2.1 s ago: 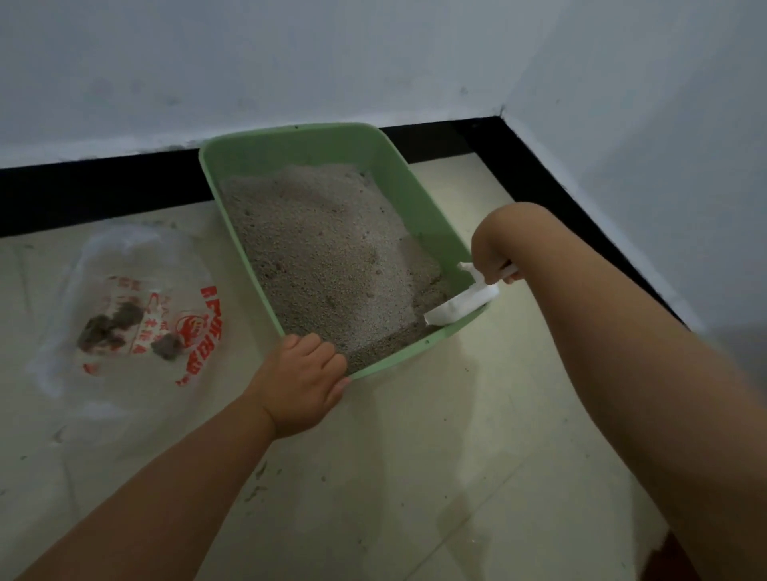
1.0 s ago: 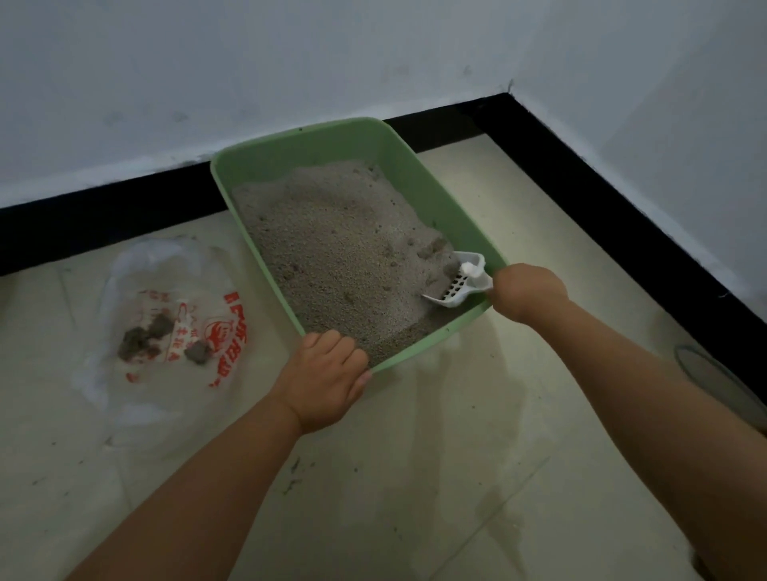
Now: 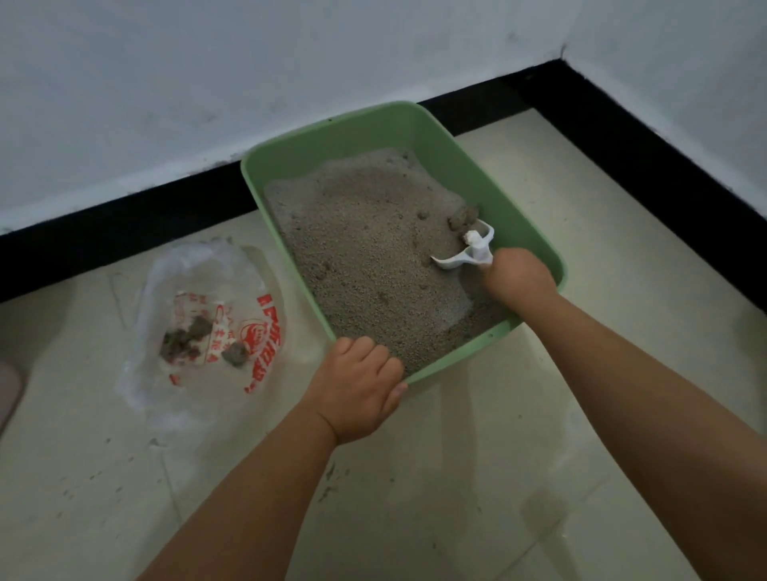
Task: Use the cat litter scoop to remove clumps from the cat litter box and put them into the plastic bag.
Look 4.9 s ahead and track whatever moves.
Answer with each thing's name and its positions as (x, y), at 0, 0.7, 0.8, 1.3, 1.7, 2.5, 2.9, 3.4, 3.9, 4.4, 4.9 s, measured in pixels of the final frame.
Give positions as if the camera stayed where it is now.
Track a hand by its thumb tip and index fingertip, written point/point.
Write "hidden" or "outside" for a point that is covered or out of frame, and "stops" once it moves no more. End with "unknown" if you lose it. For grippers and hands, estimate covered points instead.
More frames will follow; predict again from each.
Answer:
white slotted litter scoop: (471, 249) (455, 225) (451, 232) (460, 242) (450, 252) (390, 278) (253, 337) (192, 322) (387, 233) (488, 285) (436, 268)
clear plastic bag with red print: (206, 339) (206, 339) (206, 339) (206, 339) (206, 339) (206, 339) (195, 352) (199, 349) (193, 343) stops
bunch of gray-brown litter clumps: (461, 220) (445, 197) (441, 203) (443, 224) (438, 232) (377, 253) (255, 317) (194, 336) stops
left hand: (403, 375)/(383, 370) (402, 373)/(380, 371) (403, 372)/(379, 371) (403, 372)/(380, 371) (402, 373)/(379, 372) (228, 337)/(208, 303) (139, 357)/(140, 363) (108, 370)/(112, 377) (267, 357)/(261, 350) (373, 387)/(355, 373) (394, 369)/(372, 370)
right hand: (494, 268)/(500, 282) (475, 254)/(493, 279) (477, 261)/(485, 281) (485, 274)/(493, 291) (478, 280)/(490, 295) (428, 304)/(450, 325) (289, 339)/(313, 347) (232, 322)/(234, 311) (437, 271)/(446, 279) (524, 297)/(539, 312) (452, 284)/(459, 285)

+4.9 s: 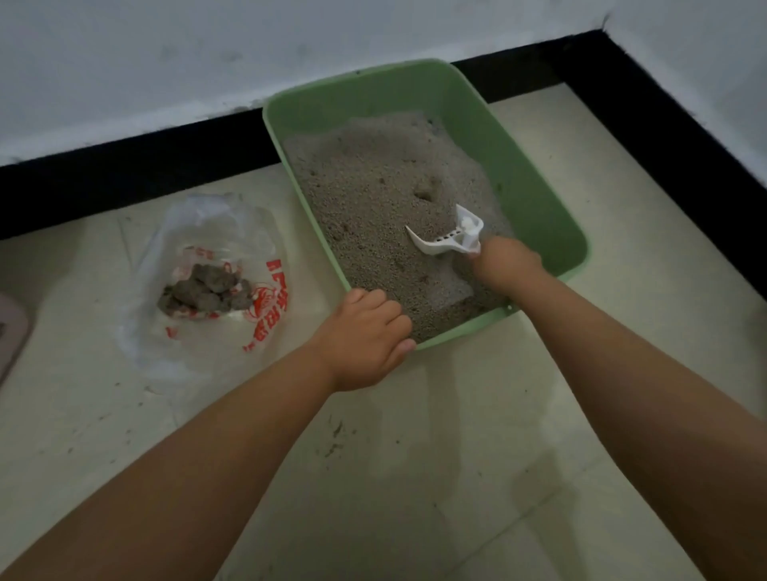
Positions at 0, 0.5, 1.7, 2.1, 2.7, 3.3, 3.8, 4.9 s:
white slotted litter scoop: (457, 237) (438, 218) (463, 199) (453, 209) (387, 224) (206, 278) (360, 214) (400, 256)
rounded gray-brown litter clump: (425, 189) (423, 185) (452, 183) (442, 197) (367, 216) hidden hidden (178, 339)
left hand: (412, 332)/(388, 332) (410, 329)/(389, 332) (412, 327)/(386, 332) (414, 330)/(388, 334) (324, 317)/(319, 281) (112, 306)/(121, 319) (214, 293)/(215, 284) (405, 339)/(397, 334)
right hand: (472, 255)/(478, 257) (450, 239)/(451, 246) (481, 234)/(490, 243) (474, 244)/(481, 251) (416, 257)/(430, 266) (295, 318)/(282, 299) (409, 252)/(418, 264) (422, 266)/(439, 279)

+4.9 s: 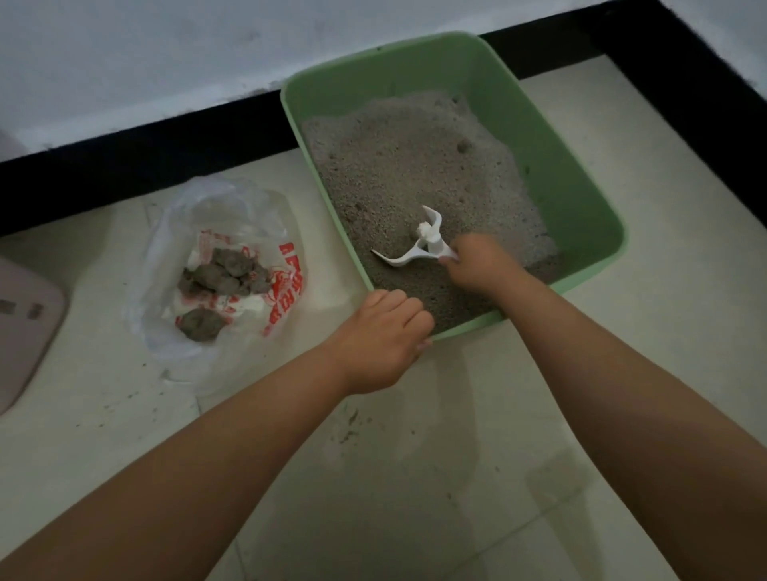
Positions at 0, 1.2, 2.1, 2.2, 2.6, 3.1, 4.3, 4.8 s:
white slotted litter scoop: (421, 244) (443, 180) (487, 199) (486, 202) (393, 201) (246, 250) (445, 259) (426, 252)
left hand: (424, 332)/(415, 325) (430, 337)/(419, 325) (432, 338)/(411, 333) (432, 338)/(410, 334) (283, 309)/(280, 273) (147, 297)/(125, 274) (419, 332)/(403, 319) (421, 330)/(403, 319)
right hand: (443, 255)/(461, 269) (462, 206)/(467, 222) (507, 229)/(512, 250) (508, 234)/(517, 259) (424, 232)/(435, 251) (305, 257)/(302, 249) (474, 270)/(504, 271) (439, 262)/(467, 278)

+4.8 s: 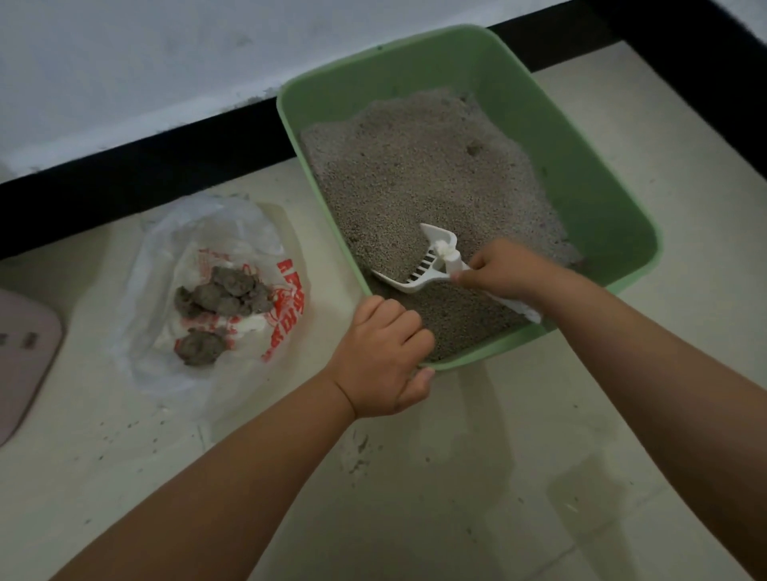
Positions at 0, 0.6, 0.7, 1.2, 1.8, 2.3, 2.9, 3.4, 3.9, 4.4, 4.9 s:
white slotted litter scoop: (435, 264) (422, 259) (421, 257) (406, 244) (471, 189) (481, 200) (389, 218) (228, 272) (445, 170) (548, 196) (500, 174)
clear plastic bag with red print: (213, 302) (213, 302) (213, 302) (213, 302) (213, 302) (213, 302) (213, 302) (215, 316) (205, 288) stops
left hand: (431, 352)/(411, 341) (433, 353)/(413, 341) (432, 353)/(413, 340) (431, 354)/(413, 340) (429, 356)/(414, 342) (427, 356)/(406, 347) (291, 326)/(288, 295) (116, 327)/(110, 284) (351, 260)/(332, 270) (381, 277)/(362, 281) (387, 275)/(366, 279)
right hand: (449, 274)/(480, 292) (432, 269)/(454, 290) (431, 266)/(448, 289) (420, 255)/(448, 278) (495, 219)/(526, 248) (503, 234)/(534, 268) (420, 249)/(443, 275) (304, 310)/(301, 295) (482, 212)/(491, 229) (561, 207)/(582, 234) (510, 191)/(509, 207)

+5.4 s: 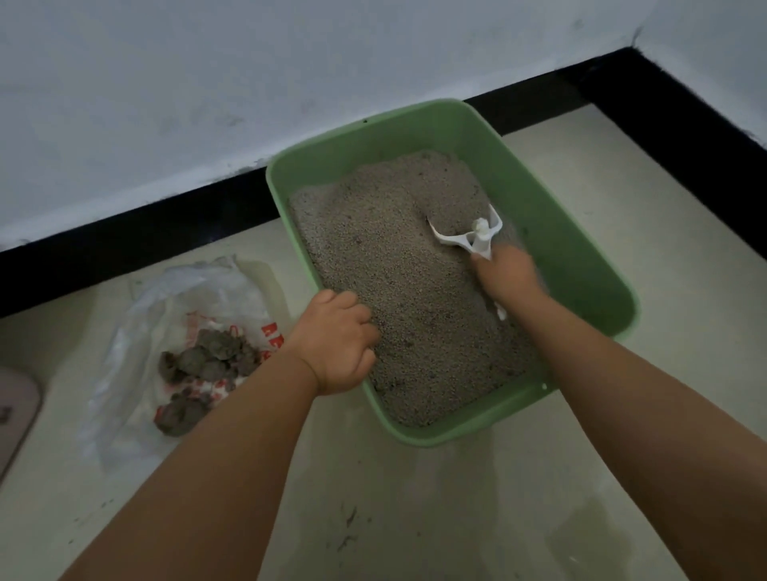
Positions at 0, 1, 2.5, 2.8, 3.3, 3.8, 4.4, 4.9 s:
white slotted litter scoop: (473, 234) (505, 282) (209, 378) (292, 314) (567, 331) (503, 318) (432, 323) (438, 269)
green litter box: (440, 267) (447, 273) (432, 283) (432, 283) (428, 281) (436, 271) (437, 269) (442, 272)
clear plastic bag with red print: (186, 359) (186, 359) (195, 377) (185, 364) stops
left hand: (371, 345)/(349, 349) (396, 396)/(377, 404) (87, 408)/(78, 380) (108, 384)/(88, 339) (395, 361)/(370, 365) (391, 375)/(370, 380) (390, 371)/(373, 378) (386, 374)/(366, 381)
right hand: (478, 251)/(478, 270) (521, 322)/(540, 347) (259, 400)/(267, 389) (359, 360)/(360, 340) (592, 348)/(623, 376) (511, 323)/(560, 341) (434, 333)/(477, 347) (449, 294)/(476, 321)

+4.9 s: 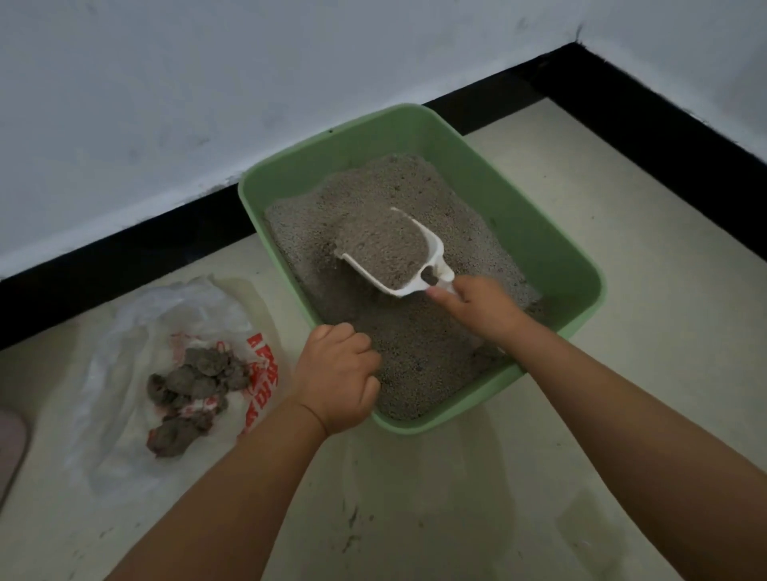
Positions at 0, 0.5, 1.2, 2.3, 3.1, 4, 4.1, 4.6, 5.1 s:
white slotted litter scoop: (412, 265) (448, 252) (466, 225) (414, 182) (450, 218) (320, 320) (263, 354) (210, 347) (425, 218)
clear plastic bag with red print: (175, 386) (175, 386) (175, 386) (175, 386) (175, 386) (175, 386) (182, 391) (185, 397) (143, 372)
gray-brown litter clump: hidden hidden hidden (399, 153) (446, 210) (326, 293) (270, 317) (172, 358) (172, 358)
left hand: (372, 370)/(353, 378) (376, 374)/(352, 390) (363, 316)/(356, 328) (354, 318)/(327, 339) (354, 325)/(336, 350) (161, 381)/(124, 341) (125, 396)/(90, 375) (92, 419)/(75, 398) (329, 294)/(312, 318)
right hand: (426, 287)/(454, 310) (462, 271)/(499, 293) (478, 226)/(481, 227) (418, 199)/(432, 219) (464, 241)/(479, 272) (345, 340)/(375, 372) (294, 369)/(320, 380) (266, 360)/(267, 344) (444, 223)/(467, 255)

